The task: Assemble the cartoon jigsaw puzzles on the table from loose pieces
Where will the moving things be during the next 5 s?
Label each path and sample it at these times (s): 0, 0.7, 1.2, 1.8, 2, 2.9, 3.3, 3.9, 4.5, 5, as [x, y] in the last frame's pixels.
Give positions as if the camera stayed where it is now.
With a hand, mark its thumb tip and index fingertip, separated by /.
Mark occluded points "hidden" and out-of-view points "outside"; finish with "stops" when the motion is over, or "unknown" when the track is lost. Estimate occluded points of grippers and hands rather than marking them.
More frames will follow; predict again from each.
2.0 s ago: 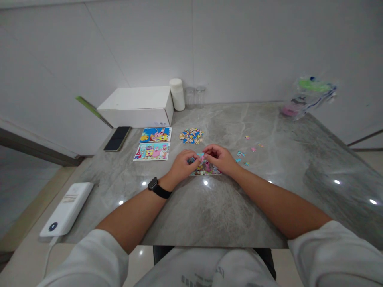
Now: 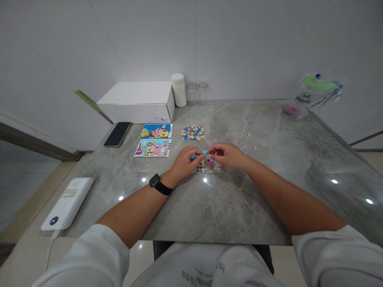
pink and blue puzzle piece: [205, 152] [211, 156] [210, 157] [211, 156] [210, 157] [211, 157] [214, 157] [211, 159] stops
left hand: [204, 156]/[203, 159] [209, 169]/[213, 168] [208, 169]/[211, 167] [208, 169]/[211, 168] [208, 169]/[211, 168] [208, 169]/[211, 168] [208, 169]/[211, 167] stops
right hand: [211, 157]/[207, 156] [214, 157]/[211, 156] [213, 157]/[210, 157] [213, 157]/[210, 154] [213, 157]/[210, 156] [214, 157]/[211, 156] [215, 160]/[214, 158] [213, 160]/[211, 158] stops

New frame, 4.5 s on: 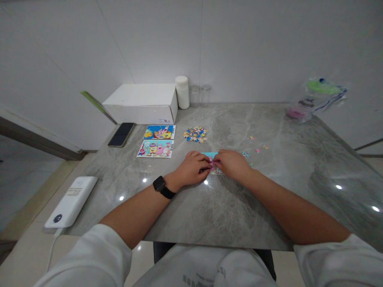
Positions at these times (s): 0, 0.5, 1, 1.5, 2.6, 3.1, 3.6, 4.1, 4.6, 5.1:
yellow and blue puzzle piece: [266, 147] [266, 147] hidden hidden [222, 138] [208, 153] [205, 153] [203, 155] [204, 154] [202, 158]
left hand: [210, 171]/[213, 169] [209, 170]/[212, 167] [207, 163]/[211, 159] [199, 150]/[202, 142] [196, 151]/[198, 151] [204, 155]/[203, 157] [204, 157]/[203, 158] [203, 157]/[203, 160] [202, 157]/[202, 159] [199, 162]/[202, 158]
right hand: [214, 163]/[215, 164] [215, 162]/[213, 163] [252, 126]/[249, 122] [278, 140]/[273, 139] [221, 140]/[221, 138] [208, 155]/[208, 154] [208, 157]/[205, 155] [209, 162]/[202, 157] [208, 162]/[205, 157] [211, 163]/[209, 161]

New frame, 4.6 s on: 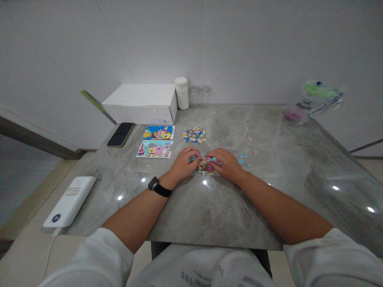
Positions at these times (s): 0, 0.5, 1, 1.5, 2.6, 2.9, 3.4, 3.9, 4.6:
light blue puzzle piece: [242, 155] [242, 155] [242, 155] [242, 155] [242, 155] [242, 155] [242, 155] [240, 152] [205, 150]
left hand: [200, 158]/[201, 160] [198, 162]/[201, 159] [201, 165]/[202, 162] [201, 166]/[203, 164] [199, 160]/[203, 159] [197, 157]/[200, 157] [196, 156]/[200, 154] [191, 152]/[196, 147] [198, 153]/[198, 156]
right hand: [207, 162]/[204, 158] [209, 164]/[208, 162] [208, 165]/[207, 164] [209, 165]/[206, 165] [229, 141]/[221, 140] [276, 118]/[272, 117] [256, 146]/[254, 146] [241, 157]/[241, 155] [204, 153]/[206, 151]

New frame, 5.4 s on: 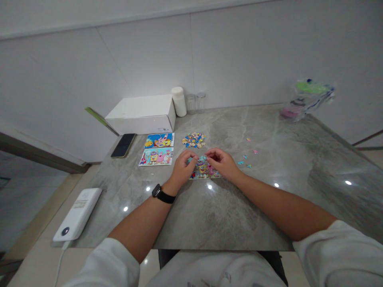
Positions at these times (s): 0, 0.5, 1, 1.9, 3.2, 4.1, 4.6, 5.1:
light blue puzzle piece: [204, 156] [202, 160] [203, 160] [191, 164] [190, 161] [191, 164] [192, 165] [196, 167]
left hand: [197, 157]/[197, 161] [199, 159]/[198, 163] [201, 161]/[199, 162] [191, 165]/[189, 167] [189, 159]/[191, 159] [189, 167]/[192, 166] [190, 166]/[192, 165] [196, 170]/[196, 168]
right hand: [205, 159]/[205, 156] [205, 161]/[203, 159] [206, 162]/[203, 159] [204, 168]/[198, 165] [204, 166]/[201, 163] [203, 170]/[200, 167] [201, 169]/[199, 166] [203, 170]/[202, 170]

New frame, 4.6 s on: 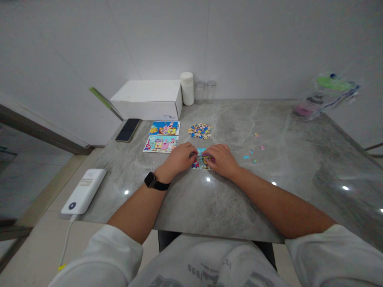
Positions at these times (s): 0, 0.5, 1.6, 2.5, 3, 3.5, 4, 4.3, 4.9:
left hand: [195, 156]/[197, 156] [200, 161]/[200, 159] [198, 162]/[197, 163] [200, 160]/[200, 161] [200, 160]/[200, 160] [195, 156]/[196, 155] [197, 165]/[198, 162] stops

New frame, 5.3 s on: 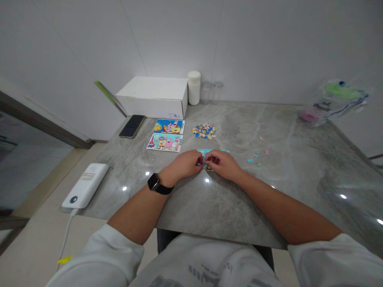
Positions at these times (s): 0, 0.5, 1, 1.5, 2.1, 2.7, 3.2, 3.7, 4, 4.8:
light blue puzzle piece: [204, 160] [207, 157] [213, 155] [213, 156] [213, 155] [212, 155] [208, 155] [211, 153] [209, 152] [200, 155]
left hand: [201, 166]/[201, 164] [201, 165]/[202, 163] [203, 164]/[205, 164] [202, 165]/[204, 166] [203, 165]/[204, 166] [198, 166]/[200, 165] [200, 165]/[202, 164] [209, 154]/[207, 156] [208, 151]/[206, 155] [200, 159]/[199, 159]
right hand: [208, 162]/[205, 163] [211, 158]/[208, 159] [216, 157]/[213, 157] [215, 158]/[213, 158] [215, 156]/[213, 157] [215, 158]/[211, 158] [214, 159]/[210, 159] [213, 155]/[214, 154] [213, 158]/[211, 154] [212, 160]/[208, 159]

